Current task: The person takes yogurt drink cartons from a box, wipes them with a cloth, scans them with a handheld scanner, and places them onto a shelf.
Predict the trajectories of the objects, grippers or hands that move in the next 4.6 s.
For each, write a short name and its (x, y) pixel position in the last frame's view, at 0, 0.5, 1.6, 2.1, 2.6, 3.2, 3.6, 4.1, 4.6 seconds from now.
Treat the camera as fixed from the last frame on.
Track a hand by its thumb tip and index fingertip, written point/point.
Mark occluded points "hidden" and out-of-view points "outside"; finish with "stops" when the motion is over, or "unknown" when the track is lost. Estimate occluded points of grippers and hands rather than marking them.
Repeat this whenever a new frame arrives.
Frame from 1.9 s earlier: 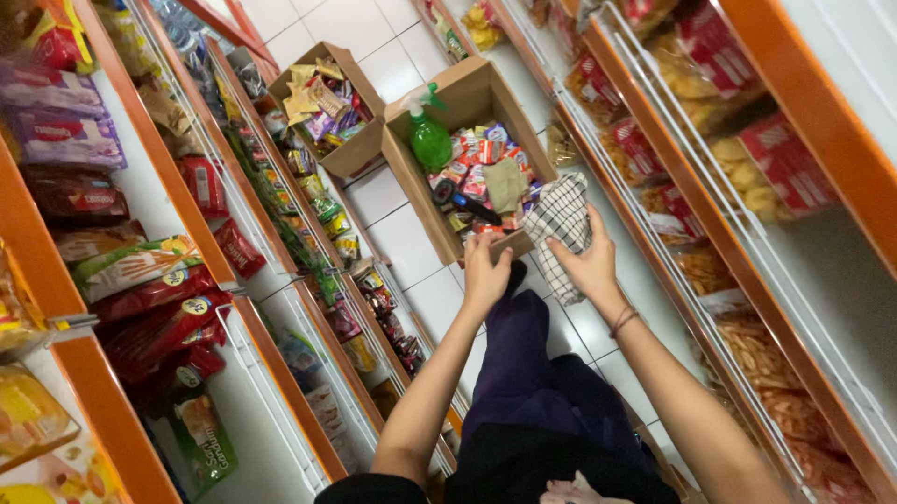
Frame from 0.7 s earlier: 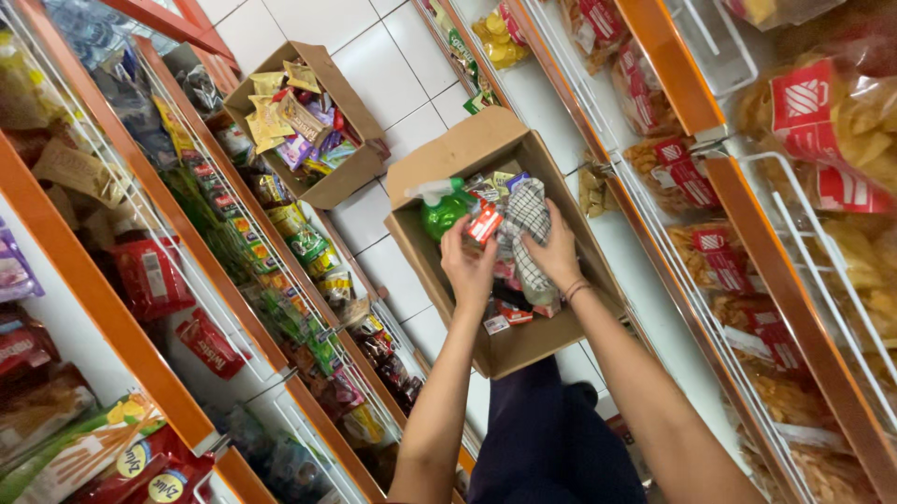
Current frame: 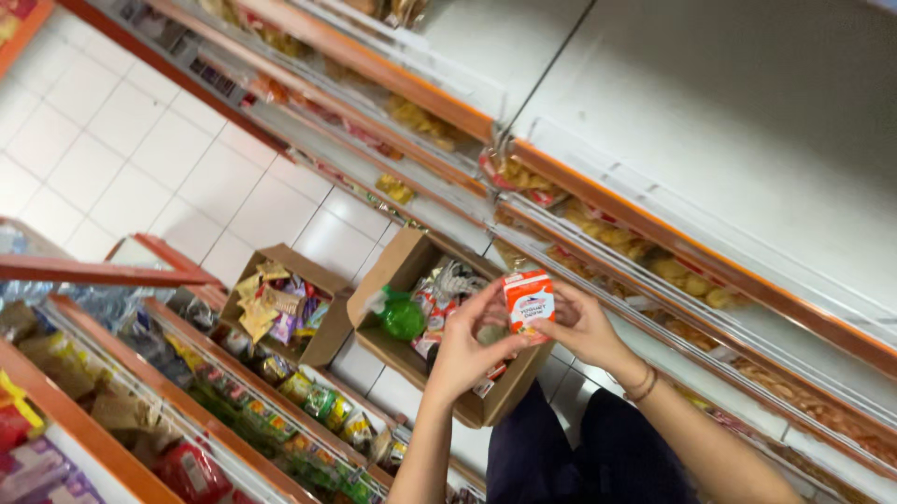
orange yogurt drink carton: (530, 304) (622, 309) outside hidden outside outside stops
left hand: (523, 342)/(502, 284) (624, 356)/(625, 287) unknown
right hand: (535, 324)/(531, 286) (643, 343)/(651, 294) unknown

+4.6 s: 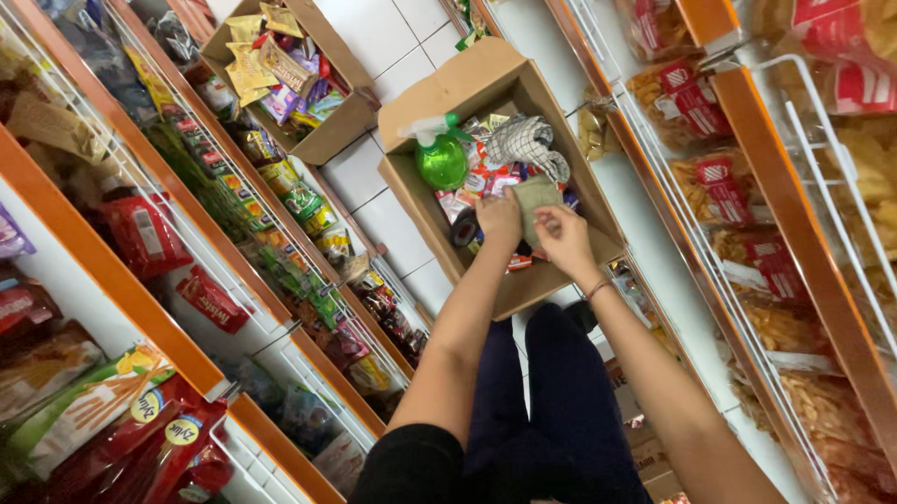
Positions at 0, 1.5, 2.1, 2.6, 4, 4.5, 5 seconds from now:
left hand: (509, 207)/(502, 186) outside unknown
right hand: (538, 223)/(537, 213) outside unknown

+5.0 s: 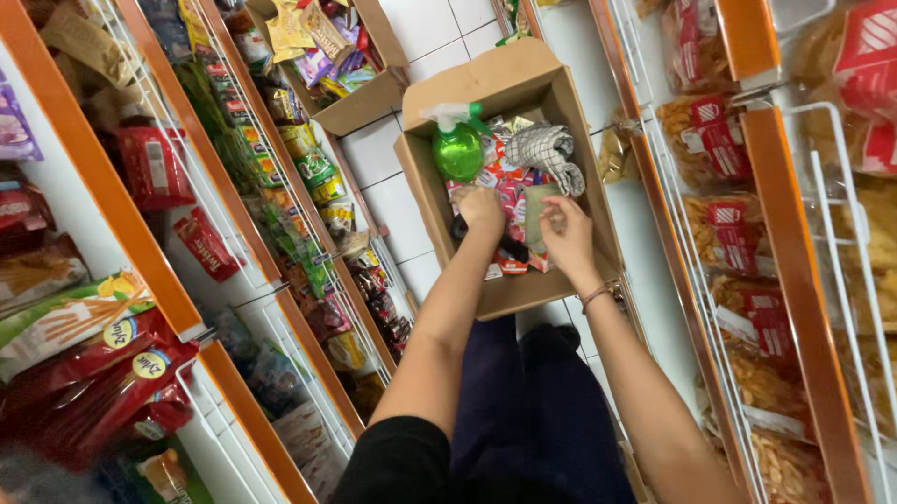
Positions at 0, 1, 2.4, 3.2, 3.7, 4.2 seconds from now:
left hand: (488, 191)/(467, 188) (552, 239)/(519, 217) unknown

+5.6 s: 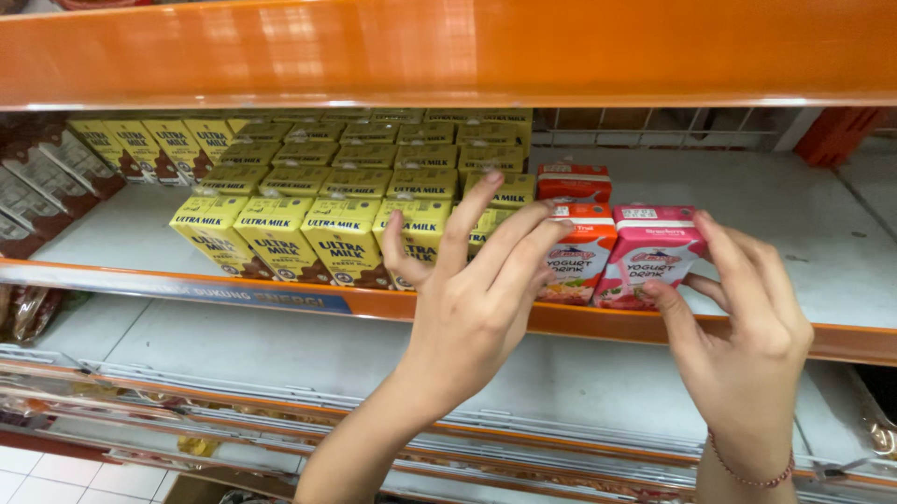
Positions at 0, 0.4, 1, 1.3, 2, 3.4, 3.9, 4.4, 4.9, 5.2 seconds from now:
left hand: (543, 267)/(555, 226) (527, 313)/(569, 282) outside outside outside outside outside outside outside outside
right hand: (652, 275)/(696, 211) (657, 305)/(735, 273) outside outside outside outside outside outside outside/(209, 481) outside/(226, 463)

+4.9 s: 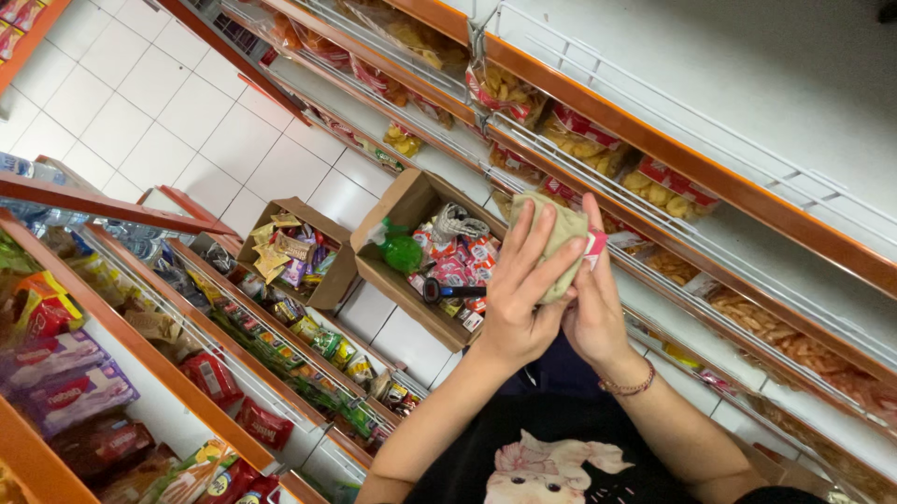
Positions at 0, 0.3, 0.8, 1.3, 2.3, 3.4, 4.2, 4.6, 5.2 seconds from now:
white checkered cloth: (457, 224) (457, 224) (457, 224) (457, 224) (457, 224) (457, 224) (456, 247) (498, 283) (428, 315)
pink yogurt drink carton: (590, 252) (593, 235) (581, 239) (613, 267) (643, 285) (536, 252) (515, 266) (512, 272) (508, 284)
olive green cloth: (549, 241) (572, 286) (582, 293) (593, 253) (606, 261) (491, 270) hidden hidden hidden
left hand: (577, 282)/(580, 241) (589, 325)/(594, 302) (606, 317)/(601, 292) (623, 290)/(603, 241) (627, 283)/(606, 246) (503, 281)/(482, 258) (473, 265)/(448, 248) (528, 304)/(518, 278) (425, 338)/(430, 307)
right hand: (581, 254)/(587, 199) (623, 231)/(610, 182) (625, 216)/(573, 211) (623, 239)/(593, 221) (639, 302)/(614, 257) (541, 248)/(531, 234) (527, 253)/(513, 241) (523, 260)/(488, 259) (518, 245)/(475, 258)

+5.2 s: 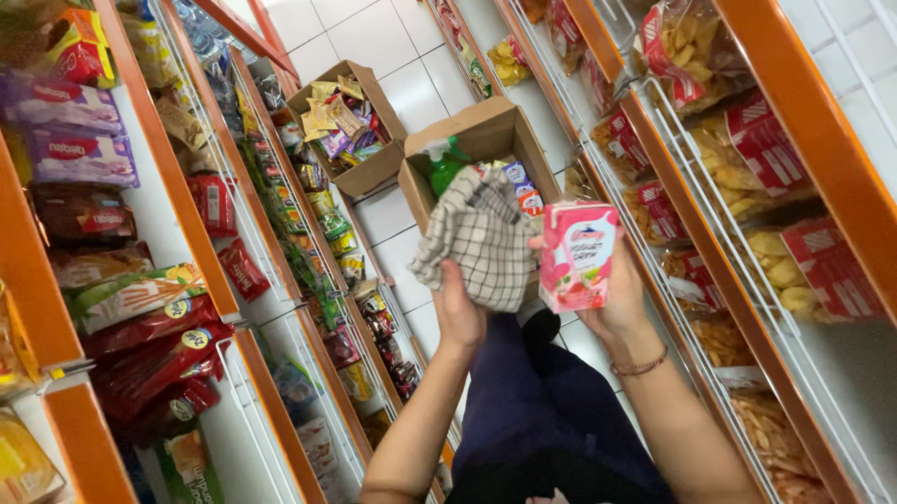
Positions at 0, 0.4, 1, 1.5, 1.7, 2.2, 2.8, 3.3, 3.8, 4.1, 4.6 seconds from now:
white checkered cloth: (476, 241) (542, 245) (506, 226) (514, 179) (507, 175) stops
pink yogurt drink carton: (577, 256) (596, 237) (621, 212) (588, 239) (577, 238) (559, 241) (560, 220) (564, 210) (557, 210) (561, 227) (557, 248)
black handheld barcode scanner: (468, 233) (468, 233) (468, 233) (468, 233) (468, 233) (469, 231) (489, 240) (524, 301) (494, 284) (495, 215) (491, 215)
left hand: (457, 261)/(476, 234) (566, 277)/(541, 221) (512, 240)/(493, 213) (512, 182)/(490, 179) (512, 211)/(503, 204) (487, 222)/(465, 232) (510, 286)/(504, 267) (521, 362)/(528, 331) (494, 340)/(502, 304) (507, 247)/(487, 219) (502, 238)/(472, 206)
right hand: (617, 222)/(558, 210) (568, 273)/(557, 241) (656, 207)/(620, 181) (601, 231)/(590, 218) (587, 229)/(577, 219) (566, 231)/(558, 220) (566, 211)/(562, 197) (573, 199)/(568, 183) (564, 200)/(565, 187) (568, 216)/(573, 210) (562, 236)/(573, 230)

